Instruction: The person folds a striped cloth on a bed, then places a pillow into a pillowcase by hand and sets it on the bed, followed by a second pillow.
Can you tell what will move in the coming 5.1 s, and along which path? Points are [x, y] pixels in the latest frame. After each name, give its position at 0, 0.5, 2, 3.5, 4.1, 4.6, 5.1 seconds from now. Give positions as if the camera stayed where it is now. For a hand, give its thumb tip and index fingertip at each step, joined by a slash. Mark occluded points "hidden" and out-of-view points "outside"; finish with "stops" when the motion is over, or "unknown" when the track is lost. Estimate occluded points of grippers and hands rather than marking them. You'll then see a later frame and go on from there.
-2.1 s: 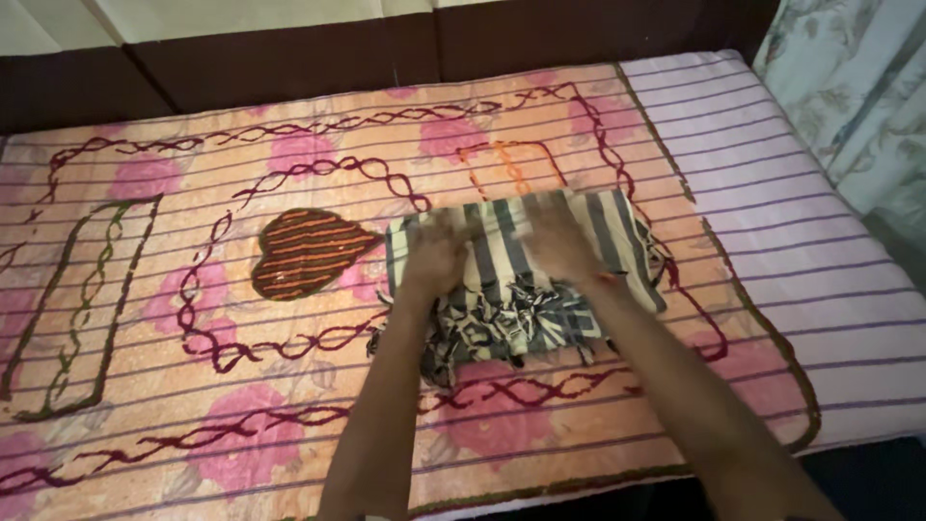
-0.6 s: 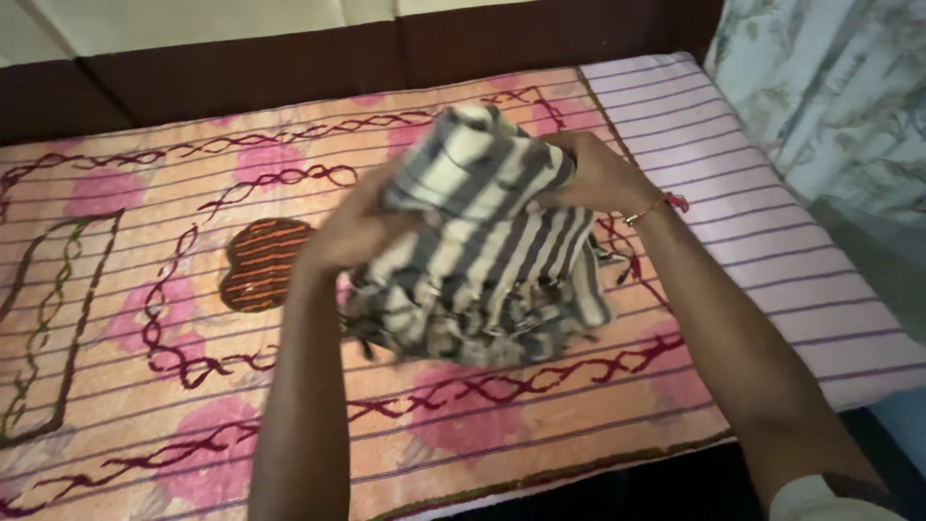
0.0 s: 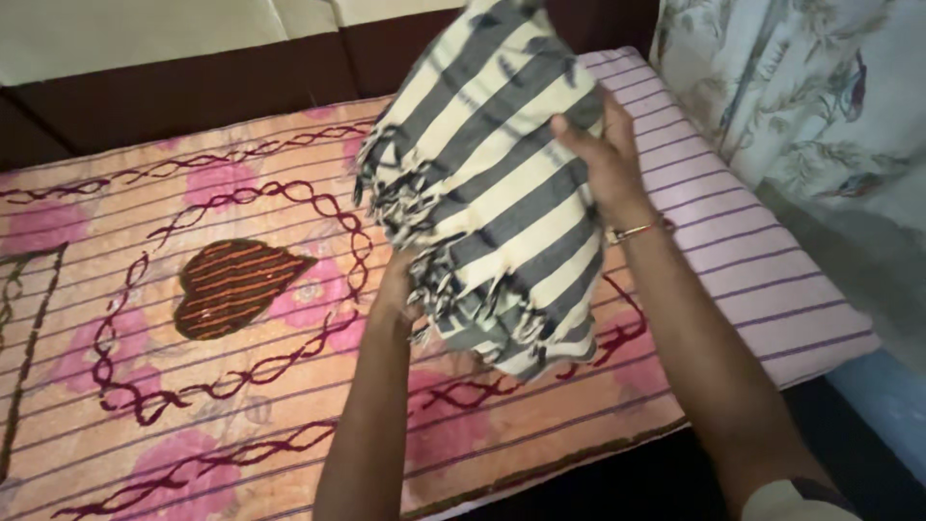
striped fringed cloth: [489, 195] [615, 93] [644, 145] [644, 145] hidden hidden hidden
left hand: [419, 243]/[439, 228] [547, 110]/[544, 80] [493, 260]/[476, 232] unknown
right hand: [552, 124]/[556, 77] [705, 24]/outside [510, 249]/[513, 222] unknown

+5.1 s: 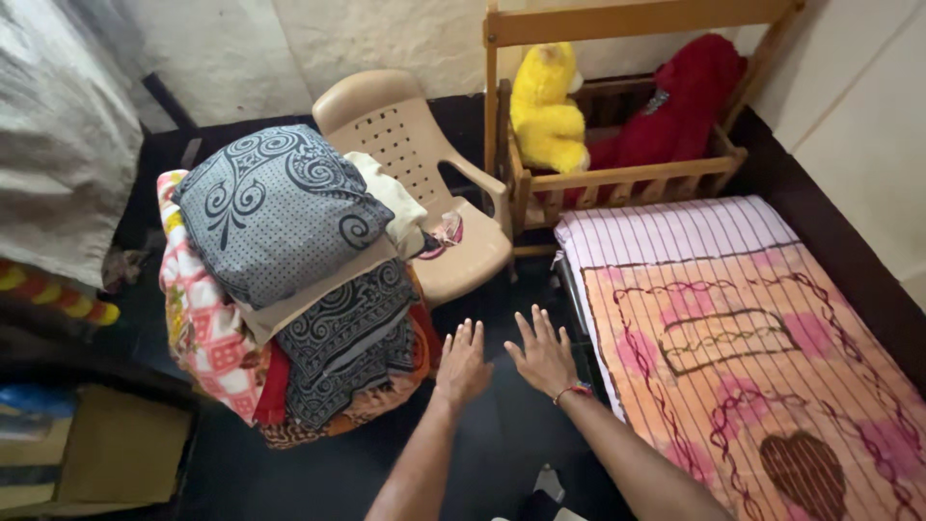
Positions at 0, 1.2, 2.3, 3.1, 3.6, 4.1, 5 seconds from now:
grey pillow with black swirls: [279, 211] [279, 211] [279, 211] [323, 168] [418, 133] [594, 242] [658, 338]
left hand: [491, 366]/[476, 320] [416, 262]/[371, 239] [283, 183]/[245, 180] [271, 160]/[247, 160] [388, 128]/[377, 115] [570, 201]/[565, 190] [643, 278]/[638, 290]
right hand: [507, 345]/[520, 312] [424, 257]/[418, 220] [352, 152]/[365, 125] [366, 134]/[371, 132] [497, 135]/[496, 123] [678, 234]/[681, 235] [735, 346]/[734, 351]

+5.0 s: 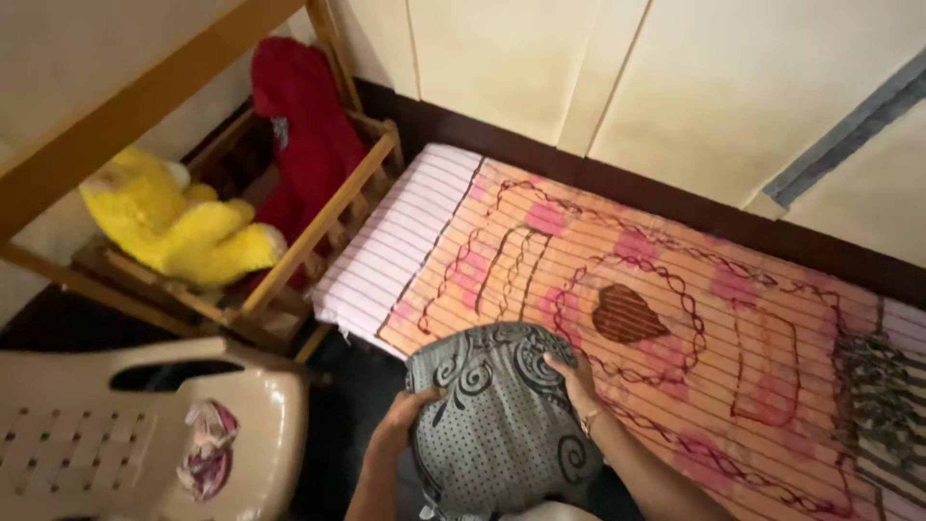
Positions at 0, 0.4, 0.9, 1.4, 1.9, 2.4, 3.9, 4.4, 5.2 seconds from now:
grey pillow with black swirls: [502, 420] [492, 404] [501, 360] [537, 254] [565, 206] [563, 223] [563, 216] [565, 201] [565, 201]
left hand: [441, 392]/[447, 393] [436, 371]/[430, 382] [446, 336]/[454, 348] [509, 269]/[510, 267] [534, 242]/[526, 218] [531, 204]/[519, 188] [534, 197]/[509, 187] [527, 223]/[514, 198] [513, 219]/[501, 189]
right hand: [547, 357]/[548, 353] [533, 355]/[532, 361] [539, 318]/[546, 322] [571, 217]/[580, 206] [592, 223]/[598, 204] [608, 236]/[621, 237] [626, 234]/[634, 237] [575, 228]/[595, 218] [557, 220]/[580, 207]

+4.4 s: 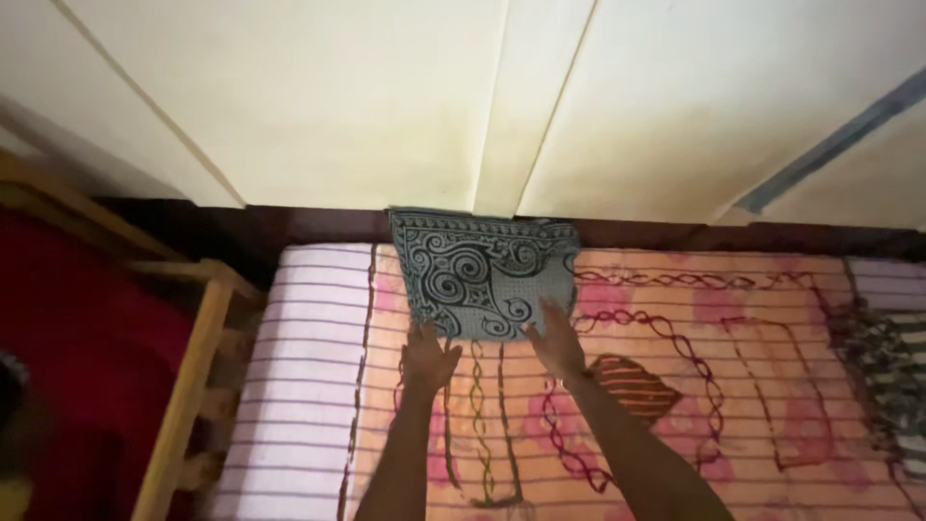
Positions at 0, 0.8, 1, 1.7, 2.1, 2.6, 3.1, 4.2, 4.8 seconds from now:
left hand: [458, 346]/[423, 314] [452, 400]/[411, 353] [454, 415]/[409, 365] [506, 503]/[447, 454] outside outside outside unknown
right hand: [525, 326]/[544, 298] [520, 372]/[543, 333] [519, 383]/[540, 343] [546, 479]/[554, 420] outside/[530, 510] outside outside unknown

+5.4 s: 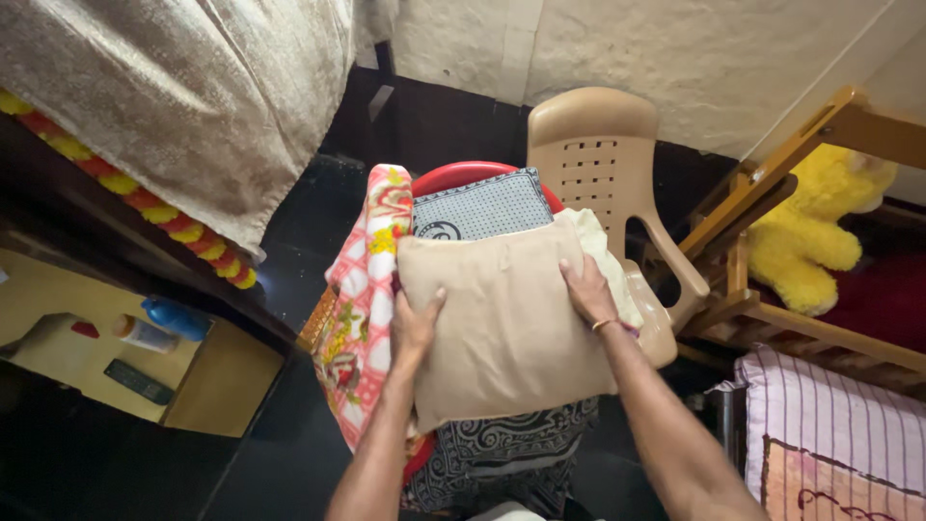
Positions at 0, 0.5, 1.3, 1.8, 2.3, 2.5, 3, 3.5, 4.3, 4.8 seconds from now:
beige square cushion: [503, 323] [497, 302] [496, 256] [503, 375] [506, 321] [498, 323] stops
left hand: [442, 292]/[407, 284] [421, 291]/[392, 280] [426, 271]/[416, 243] [449, 312]/[429, 288] [428, 255]/[410, 227] [477, 294]/[472, 267] [477, 295]/[468, 262] [467, 290]/[463, 262] [457, 283]/[445, 256] [433, 301]/[394, 278]
right hand: [562, 262]/[576, 254] [470, 321]/[485, 278] [574, 244]/[568, 225] [567, 312]/[574, 299] [547, 238]/[566, 215] [486, 295]/[488, 263] [493, 277]/[505, 247] [484, 309]/[485, 273] [541, 322]/[554, 286] [537, 290]/[567, 255]

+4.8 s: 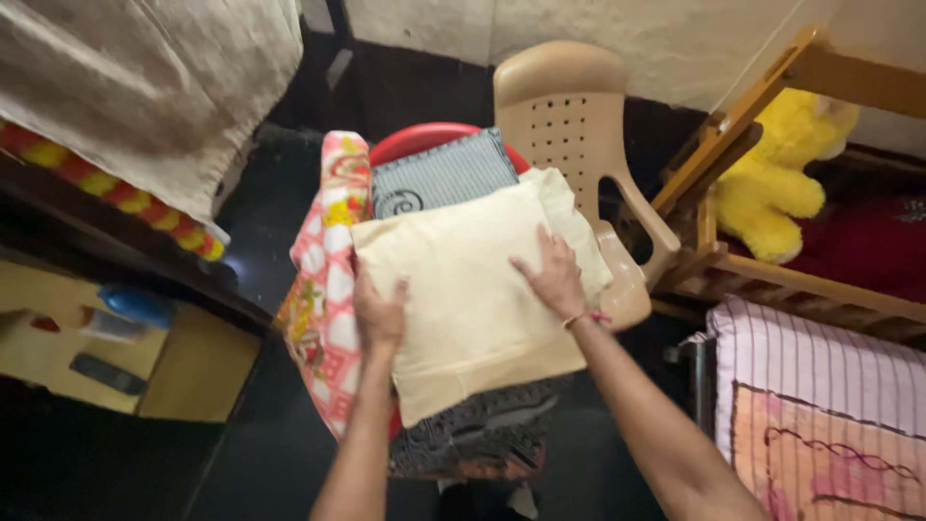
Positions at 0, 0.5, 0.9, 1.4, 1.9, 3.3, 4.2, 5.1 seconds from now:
beige square cushion: [466, 300] [472, 303] [478, 315] [505, 245] [478, 287] [541, 316] outside outside
left hand: [405, 278]/[363, 256] [480, 289]/[465, 249] [428, 303]/[380, 280] [341, 252]/[348, 246] [468, 260]/[457, 219] [486, 298]/[480, 280] outside/[842, 490] outside
right hand: [512, 261]/[541, 224] [490, 257]/[498, 218] [532, 245]/[555, 239] [663, 189]/[617, 193] [519, 248]/[538, 206] [605, 336]/[612, 325] outside outside

